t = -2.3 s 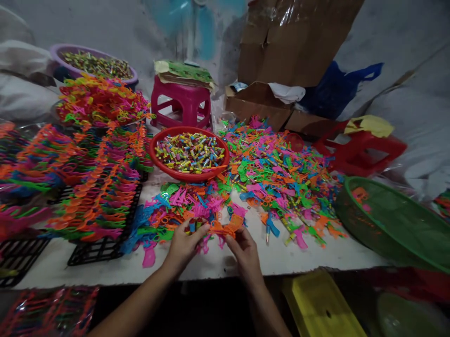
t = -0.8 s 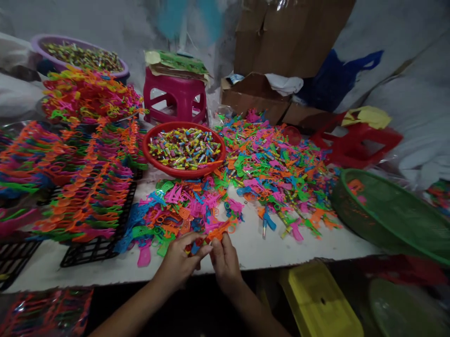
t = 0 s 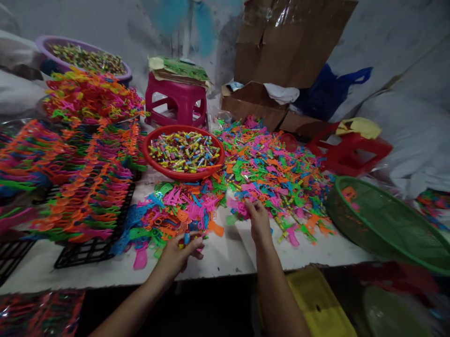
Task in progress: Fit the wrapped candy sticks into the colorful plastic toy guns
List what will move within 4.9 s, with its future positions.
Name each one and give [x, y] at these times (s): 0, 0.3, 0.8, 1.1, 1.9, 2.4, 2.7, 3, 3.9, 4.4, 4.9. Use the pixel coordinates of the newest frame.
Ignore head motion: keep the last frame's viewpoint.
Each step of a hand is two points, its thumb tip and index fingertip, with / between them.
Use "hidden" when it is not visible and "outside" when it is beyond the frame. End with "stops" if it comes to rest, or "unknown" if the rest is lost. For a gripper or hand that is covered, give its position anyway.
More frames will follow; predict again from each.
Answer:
pink toy gun: [243, 207] [207, 227] [209, 228] [217, 231] [209, 224] [209, 224] [209, 224] [209, 224] [210, 233] [212, 241] [214, 251]
green toy gun: hidden hidden hidden hidden [216, 231] [231, 224] [235, 227] [235, 231] [221, 231] stops
handful of wrapped candy sticks: [187, 241] [185, 235] [180, 232] [185, 244] [185, 242] [184, 242] [182, 239] [188, 242] [191, 236] [189, 233] [194, 239]
left hand: [203, 236]/[202, 234] [203, 230]/[198, 221] [198, 225]/[194, 224] [204, 238]/[202, 236] unknown
right hand: [245, 201]/[248, 209] [218, 226]/[225, 227] [220, 225]/[225, 229] [227, 232]/[225, 225] [215, 232]/[212, 225] [233, 230]/[228, 219] [236, 230]/[232, 220] [232, 232]/[228, 222] [224, 234]/[217, 228] [225, 234]/[219, 228] [220, 235]/[214, 229]

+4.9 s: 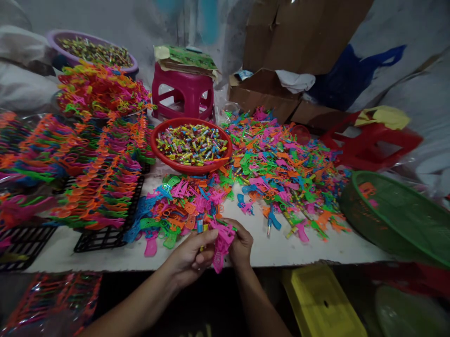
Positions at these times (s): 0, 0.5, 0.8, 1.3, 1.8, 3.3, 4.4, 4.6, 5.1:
pink toy gun: [221, 243] [220, 248] [195, 234] [213, 235] [213, 238] hidden hidden hidden hidden
green toy gun: [230, 226] [230, 227] [249, 211] [239, 230] [239, 230] [239, 230] [224, 221] [225, 225] hidden
handful of wrapped candy sticks: [202, 231] [200, 235] [175, 222] [193, 223] [197, 229] [199, 228] [203, 238] [205, 244] [204, 244]
left hand: [217, 230]/[213, 242] [216, 236]/[213, 246] [197, 224]/[182, 242] [212, 222]/[200, 232] [216, 225]/[212, 220] [210, 227]/[212, 225] [214, 234]/[220, 231] [218, 240]/[223, 237] [214, 247]/[212, 227]
right hand: [227, 228]/[221, 222] [234, 228]/[226, 224] [258, 221]/[249, 213] [229, 228]/[216, 235] [217, 238]/[210, 232] [268, 186]/[268, 187] [226, 227]/[231, 219] [222, 232]/[221, 231] [257, 189]/[257, 194]

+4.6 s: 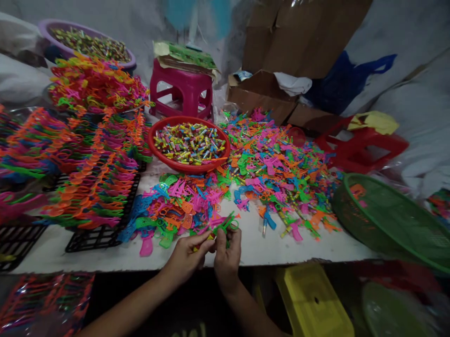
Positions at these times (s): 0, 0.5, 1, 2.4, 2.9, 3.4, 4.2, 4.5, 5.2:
blue toy gun: hidden hidden [224, 212] [221, 225] [222, 228] hidden hidden hidden hidden
handful of wrapped candy sticks: [202, 243] [201, 244] [206, 231] [207, 235] [208, 239] hidden hidden hidden hidden
handful of wrapped candy sticks: hidden hidden hidden hidden hidden hidden [201, 148] [213, 141] [197, 233]
left hand: [215, 240]/[220, 237] [211, 247]/[209, 227] [212, 237]/[212, 224] [212, 235]/[212, 245] [215, 242]/[219, 249] [162, 236]/[166, 218] [179, 227]/[184, 216] [178, 227]/[184, 219] [208, 228]/[207, 211]
right hand: [219, 232]/[218, 231] [254, 190]/[254, 195] [234, 216]/[239, 215] [220, 224]/[216, 222] [217, 230]/[212, 231] unknown

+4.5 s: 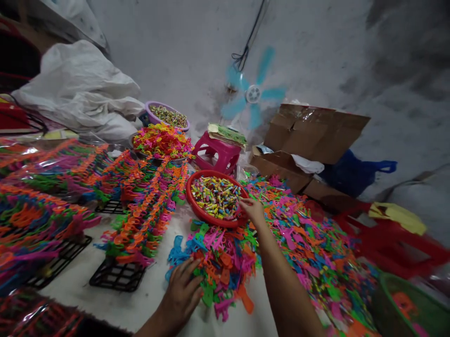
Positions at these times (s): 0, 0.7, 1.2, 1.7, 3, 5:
handful of wrapped candy sticks: [241, 200] [219, 301] [208, 283] [210, 279] [201, 281] [204, 284]
pink toy gun: hidden [220, 287] [222, 272] hidden [224, 286] hidden
orange toy gun: hidden hidden hidden [237, 291] [212, 312] hidden
left hand: [195, 287]/[203, 278] [232, 299]/[229, 275] [225, 286]/[221, 271] [220, 283]/[215, 263] [221, 289]/[219, 286] [212, 288]/[205, 277]
right hand: [238, 201]/[237, 200] [234, 281]/[230, 277] [228, 281]/[226, 277] [243, 273]/[236, 272] [232, 285]/[223, 282] [295, 241]/[290, 245]

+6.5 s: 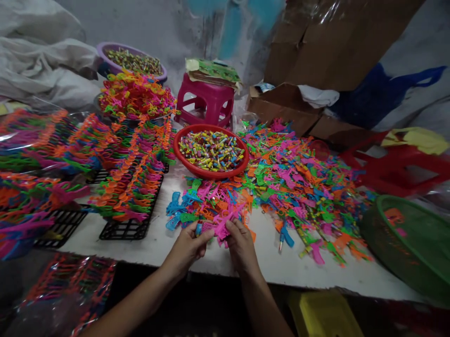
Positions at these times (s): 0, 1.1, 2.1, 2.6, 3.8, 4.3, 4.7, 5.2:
handful of wrapped candy sticks: [198, 229] [201, 234] [209, 238] [205, 241] [204, 233] [210, 247] [212, 242] [217, 243]
pink toy gun: [223, 226] [218, 229] [223, 229] [221, 232] [223, 229] [244, 217] [231, 222] [230, 227]
left hand: [215, 229]/[212, 228] [215, 233]/[213, 224] [220, 239]/[220, 238] [217, 239]/[218, 239] [220, 233]/[217, 233] [217, 232]/[222, 242] [215, 233]/[221, 247] [220, 241]/[222, 259]
right hand: [227, 221]/[223, 225] [224, 229]/[229, 227] [229, 226]/[225, 231] [230, 224]/[222, 221] [242, 223]/[231, 223] [237, 226]/[235, 229] [228, 228]/[226, 241] [228, 234]/[227, 247]

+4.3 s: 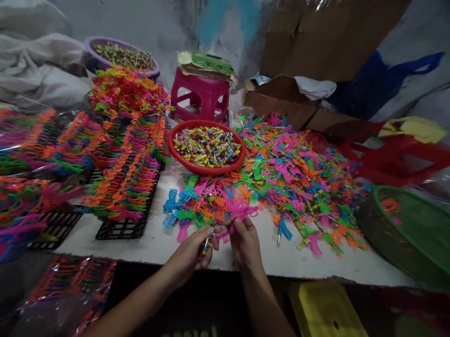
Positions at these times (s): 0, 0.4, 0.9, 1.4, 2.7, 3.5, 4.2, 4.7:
pink toy gun: [240, 213] [227, 217] [226, 222] [295, 159] hidden hidden hidden hidden
handful of wrapped candy sticks: hidden hidden hidden hidden [236, 140] [177, 217] [196, 220] [215, 235]
left hand: [212, 228]/[218, 238] [211, 229]/[217, 243] [216, 237]/[219, 254] [196, 232]/[203, 223] [199, 218]/[199, 208] [176, 236]/[160, 216] [176, 236]/[177, 217] [197, 240]/[196, 234]
right hand: [233, 222]/[231, 224] [224, 224]/[223, 237] [224, 229]/[224, 242] [307, 161]/[300, 165] [239, 132]/[240, 137] [172, 213]/[174, 211] [193, 220]/[194, 219] [201, 235]/[203, 236]

